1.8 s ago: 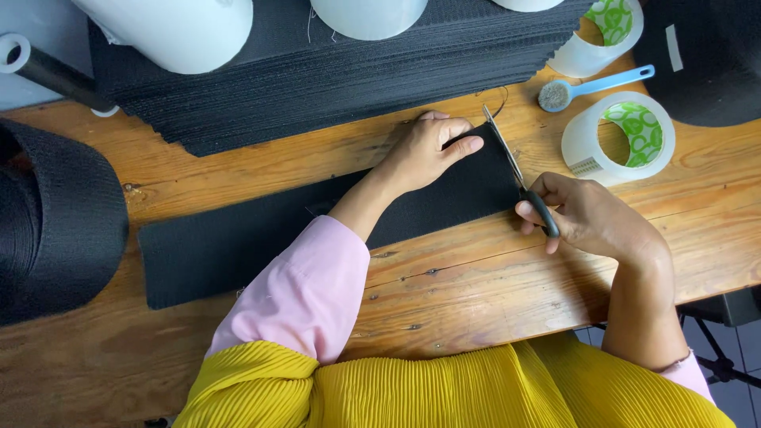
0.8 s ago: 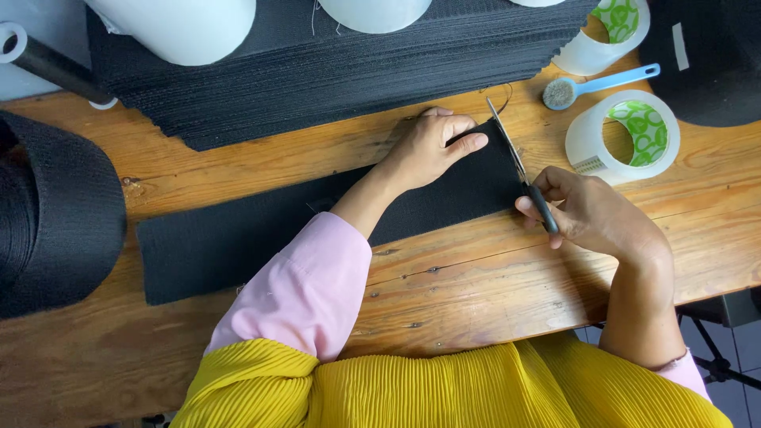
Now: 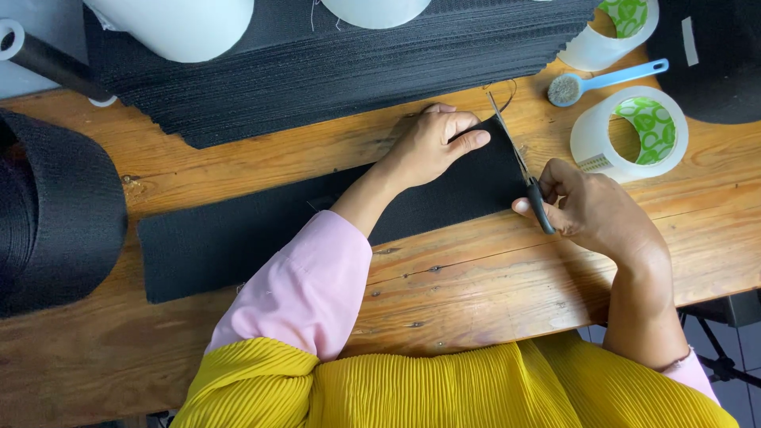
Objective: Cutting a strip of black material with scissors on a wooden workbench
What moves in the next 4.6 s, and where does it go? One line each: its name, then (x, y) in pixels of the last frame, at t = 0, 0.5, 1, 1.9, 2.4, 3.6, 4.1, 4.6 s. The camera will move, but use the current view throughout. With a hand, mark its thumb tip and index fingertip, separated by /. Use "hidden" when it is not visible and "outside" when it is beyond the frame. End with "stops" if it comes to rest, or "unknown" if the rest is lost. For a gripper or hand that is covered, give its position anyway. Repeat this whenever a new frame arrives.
black-handled scissors: (524, 175) (538, 162) (527, 169) (524, 179) (525, 178) (526, 169) (534, 162) (529, 170)
right hand: (517, 207)/(548, 202) (532, 199)/(550, 193) (525, 203)/(549, 200) (517, 209)/(549, 209) (514, 208)/(550, 206) (517, 203)/(551, 197) (528, 195)/(549, 193) (524, 204)/(545, 196)

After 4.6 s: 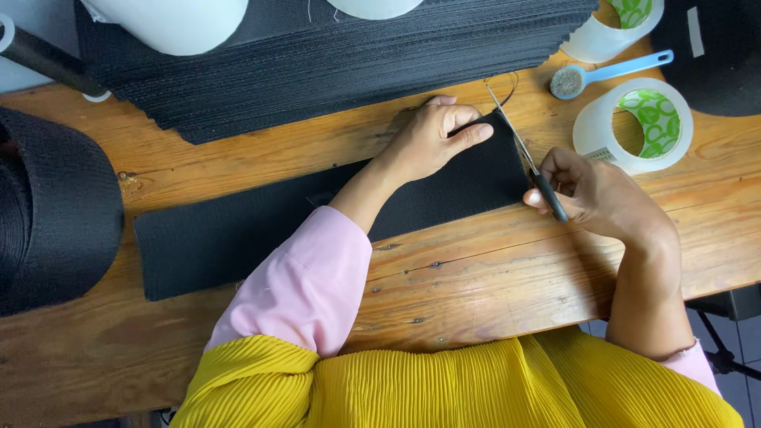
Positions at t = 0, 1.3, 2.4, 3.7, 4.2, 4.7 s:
black-handled scissors: (531, 164) (529, 164) (557, 144) (552, 145) (548, 153) (568, 130)
left hand: (491, 128)/(450, 133) (491, 127)/(452, 135) (493, 136)/(478, 138) (493, 134)/(478, 133) (496, 134)/(488, 129) (498, 133)/(491, 133)
right hand: (526, 199)/(548, 191) (527, 194)/(543, 191) (547, 178)/(561, 174) (541, 183)/(562, 172) (541, 188)/(562, 188) (532, 176)/(553, 150)

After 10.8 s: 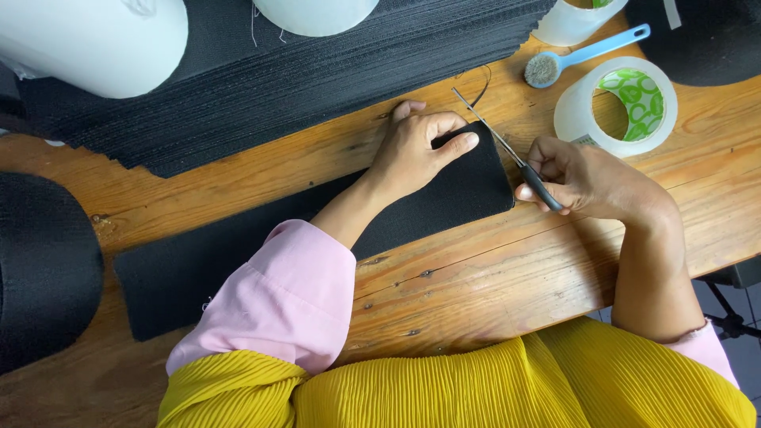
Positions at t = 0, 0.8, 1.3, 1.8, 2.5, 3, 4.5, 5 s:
right hand: (515, 195)/(536, 186) (524, 191)/(544, 181) (520, 190)/(544, 178) (525, 188)/(546, 177) (516, 189)/(536, 181) (526, 184)/(538, 188) (510, 194)/(540, 181) (513, 190)/(532, 181)

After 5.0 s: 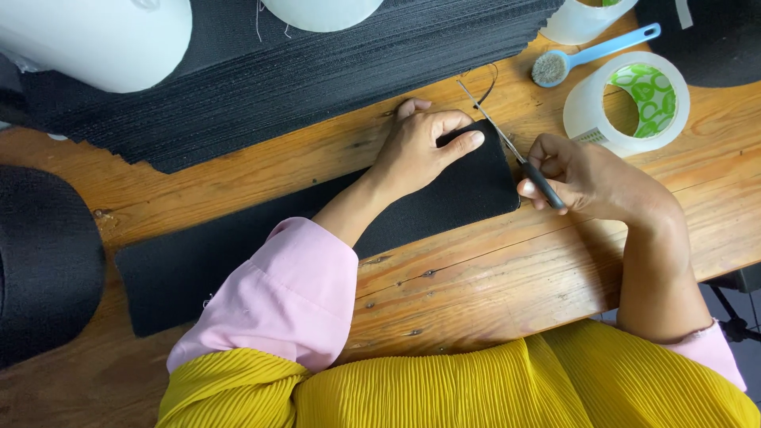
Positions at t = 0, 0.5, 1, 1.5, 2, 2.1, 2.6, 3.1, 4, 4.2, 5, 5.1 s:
black-handled scissors: (517, 155) (518, 153) (518, 154) (519, 151) (521, 151) (521, 150) (519, 148) (518, 147) (514, 143) (514, 143) (522, 139) (525, 136)
right hand: (517, 189)/(536, 181) (518, 192)/(540, 176) (522, 192)/(545, 176) (520, 190)/(547, 173) (524, 189)/(547, 174) (525, 189)/(545, 173) (521, 188)/(543, 170) (523, 188)/(546, 169) (541, 182)/(552, 164) (543, 185)/(552, 160) (529, 177)/(554, 159) (531, 174)/(555, 159)

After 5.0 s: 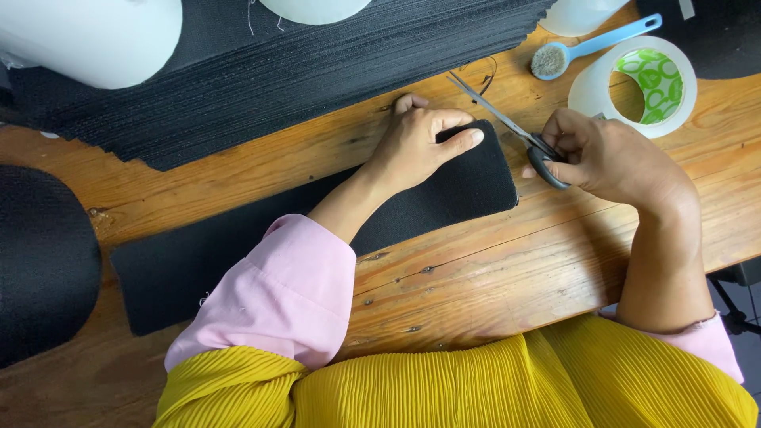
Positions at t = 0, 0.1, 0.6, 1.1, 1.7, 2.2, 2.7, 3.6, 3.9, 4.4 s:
black-handled scissors: (522, 134) (525, 132) (521, 122) (542, 131) (523, 169) (528, 138) (534, 136) (502, 178) (498, 179) (503, 141)
black fabric strip: (319, 225) (319, 224) (319, 225) (316, 226) (317, 227) (318, 230) (297, 222) (276, 241) (277, 239) (284, 244)
left hand: (478, 137)/(474, 129) (477, 135)/(469, 136) (479, 129)/(460, 141) (475, 126)/(459, 138) (474, 126)/(458, 136) (478, 136)/(467, 133) (464, 134)/(456, 129) (443, 133)/(438, 139) (444, 131)/(434, 134) (451, 138)/(447, 153)
right hand: (529, 173)/(555, 155) (531, 170)/(555, 155) (537, 156)/(559, 136) (527, 174)/(544, 157) (521, 203)/(530, 196) (525, 173)/(538, 179) (529, 175)/(534, 172) (501, 219)/(507, 207) (493, 208)/(484, 210) (473, 184)/(490, 155)

